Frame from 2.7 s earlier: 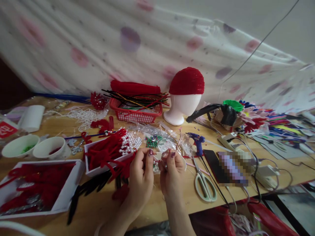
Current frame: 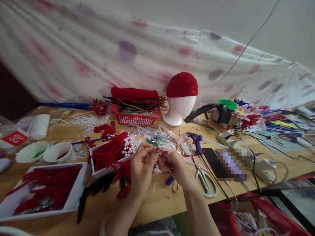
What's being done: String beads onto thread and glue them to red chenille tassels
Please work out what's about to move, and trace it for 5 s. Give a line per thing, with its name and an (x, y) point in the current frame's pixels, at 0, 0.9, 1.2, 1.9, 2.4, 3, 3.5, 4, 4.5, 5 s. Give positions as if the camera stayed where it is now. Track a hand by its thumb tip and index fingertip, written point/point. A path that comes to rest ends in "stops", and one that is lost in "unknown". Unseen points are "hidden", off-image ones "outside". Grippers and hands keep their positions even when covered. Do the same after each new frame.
beaded red tassel with white thread: (157, 164) (157, 165) (157, 167) (156, 165) (156, 171) (157, 165) (159, 165) (160, 167) (167, 168) (171, 174)
left hand: (159, 147)/(161, 153) (160, 146)/(161, 147) (164, 156)/(162, 153) (154, 154)/(158, 159) (157, 163)/(159, 170) (154, 161)/(157, 167) (155, 163)/(160, 164) (156, 158)/(158, 166) (162, 162)/(164, 169) (167, 170)/(169, 177)

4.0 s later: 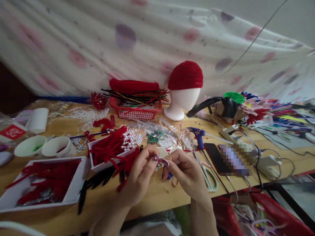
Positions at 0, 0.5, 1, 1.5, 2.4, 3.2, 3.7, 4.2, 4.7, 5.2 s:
beaded red tassel with white thread: (160, 164) (167, 165) (171, 172) (175, 174) (176, 172) (177, 174) (176, 174) (170, 173) (170, 174) (166, 180)
left hand: (156, 155)/(157, 163) (162, 159)/(164, 166) (167, 167)/(169, 174) (170, 166)/(171, 162) (178, 171)/(172, 166) (174, 168)/(176, 170) (173, 171)/(173, 172) (173, 161)/(172, 165) (174, 164)/(169, 165) (172, 156)/(168, 162)
right hand: (164, 160)/(166, 167) (167, 166)/(170, 173) (171, 171)/(176, 178) (177, 165)/(179, 170) (178, 166)/(180, 173) (182, 169)/(182, 176) (180, 169)/(179, 173) (176, 168)/(176, 175) (175, 168)/(174, 174) (178, 166)/(174, 171)

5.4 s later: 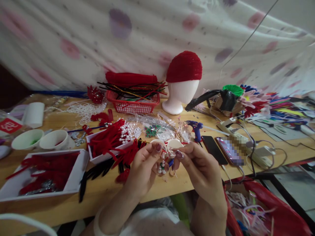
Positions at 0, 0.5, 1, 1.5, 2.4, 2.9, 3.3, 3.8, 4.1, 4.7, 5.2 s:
beaded red tassel with white thread: (163, 167) (167, 170) (167, 175) (166, 171) (161, 160) (159, 153) (156, 151) (154, 151) (159, 149) (156, 165) (156, 169)
left hand: (165, 144)/(163, 151) (165, 148)/(164, 150) (166, 155)/(165, 158) (166, 146)/(163, 151) (159, 141)/(154, 152) (153, 134)/(149, 140) (155, 133)/(149, 143) (154, 134)/(149, 140) (154, 127)/(156, 137) (163, 150)/(159, 145) (166, 159)/(163, 161)
right hand: (177, 152)/(175, 160) (188, 151)/(185, 164) (194, 155)/(189, 164) (190, 146)/(185, 155) (188, 143)/(188, 153) (183, 136)/(178, 142) (178, 136)/(175, 145) (182, 135)/(180, 142) (179, 129)/(177, 137) (184, 130)/(183, 142) (181, 124)/(177, 123)

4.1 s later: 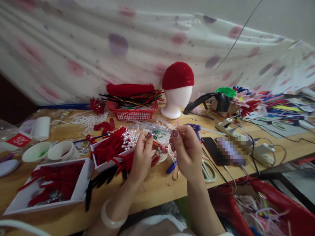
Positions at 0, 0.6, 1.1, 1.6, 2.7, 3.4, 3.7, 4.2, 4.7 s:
beaded red tassel with white thread: (158, 152) (156, 166) (157, 170) (156, 164) (157, 165) (162, 162) (159, 162) (162, 163) (159, 164)
left hand: (153, 132)/(155, 142) (162, 152)/(159, 148) (165, 160)/(163, 163) (162, 154)/(157, 156) (159, 159)/(160, 155) (161, 149)/(160, 154) (161, 149)/(159, 150) (168, 154)/(165, 156) (164, 153)/(166, 152)
right hand: (175, 132)/(173, 139) (178, 132)/(179, 143) (175, 127)/(172, 126) (157, 173)/(160, 158) (166, 153)/(166, 157) (172, 144)/(171, 149) (169, 144)/(169, 149) (170, 147)/(170, 152) (171, 144)/(168, 149)

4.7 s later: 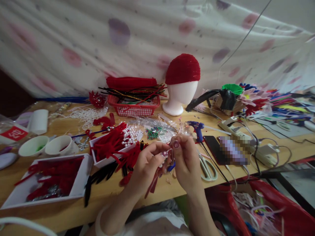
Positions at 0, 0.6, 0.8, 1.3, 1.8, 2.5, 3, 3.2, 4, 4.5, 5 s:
beaded red tassel with white thread: (161, 164) (158, 164) (158, 165) (161, 163) (163, 160) (165, 157) (160, 162) (161, 160) (162, 161) (160, 156) (162, 152)
left hand: (167, 153)/(169, 151) (171, 161)/(171, 161) (169, 164)/(171, 164) (166, 153)/(165, 158) (163, 149)/(161, 158) (164, 148)/(163, 156) (165, 147)/(166, 155) (166, 147)/(166, 154) (166, 154)/(163, 161) (161, 149)/(159, 156) (160, 147)/(160, 154)
right hand: (174, 143)/(172, 148) (174, 149)/(175, 156) (172, 152)/(174, 160) (173, 146)/(173, 153) (176, 144)/(174, 150) (176, 144)/(174, 150) (176, 144)/(176, 150) (175, 144)/(176, 151) (169, 140)/(169, 146) (173, 141)/(169, 153) (176, 142)/(168, 147)

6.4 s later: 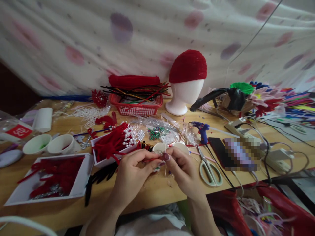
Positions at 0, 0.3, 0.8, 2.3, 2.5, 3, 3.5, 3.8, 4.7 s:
beaded red tassel with white thread: (158, 166) (158, 166) (159, 162) (163, 155) (162, 157) (156, 156) (147, 159) (148, 153) (150, 160)
left hand: (161, 158)/(160, 159) (160, 159)/(159, 162) (155, 160)/(159, 163) (162, 157)/(161, 147) (160, 155)/(163, 152) (149, 146)/(145, 148) (141, 141)/(137, 142) (146, 139)/(143, 141) (155, 142)/(149, 157)
right hand: (165, 153)/(164, 165) (165, 155)/(164, 165) (161, 159)/(167, 173) (168, 148)/(167, 160) (167, 149)/(165, 160) (168, 148)/(167, 159) (162, 155)/(162, 167) (165, 154)/(159, 161) (152, 155)/(151, 166)

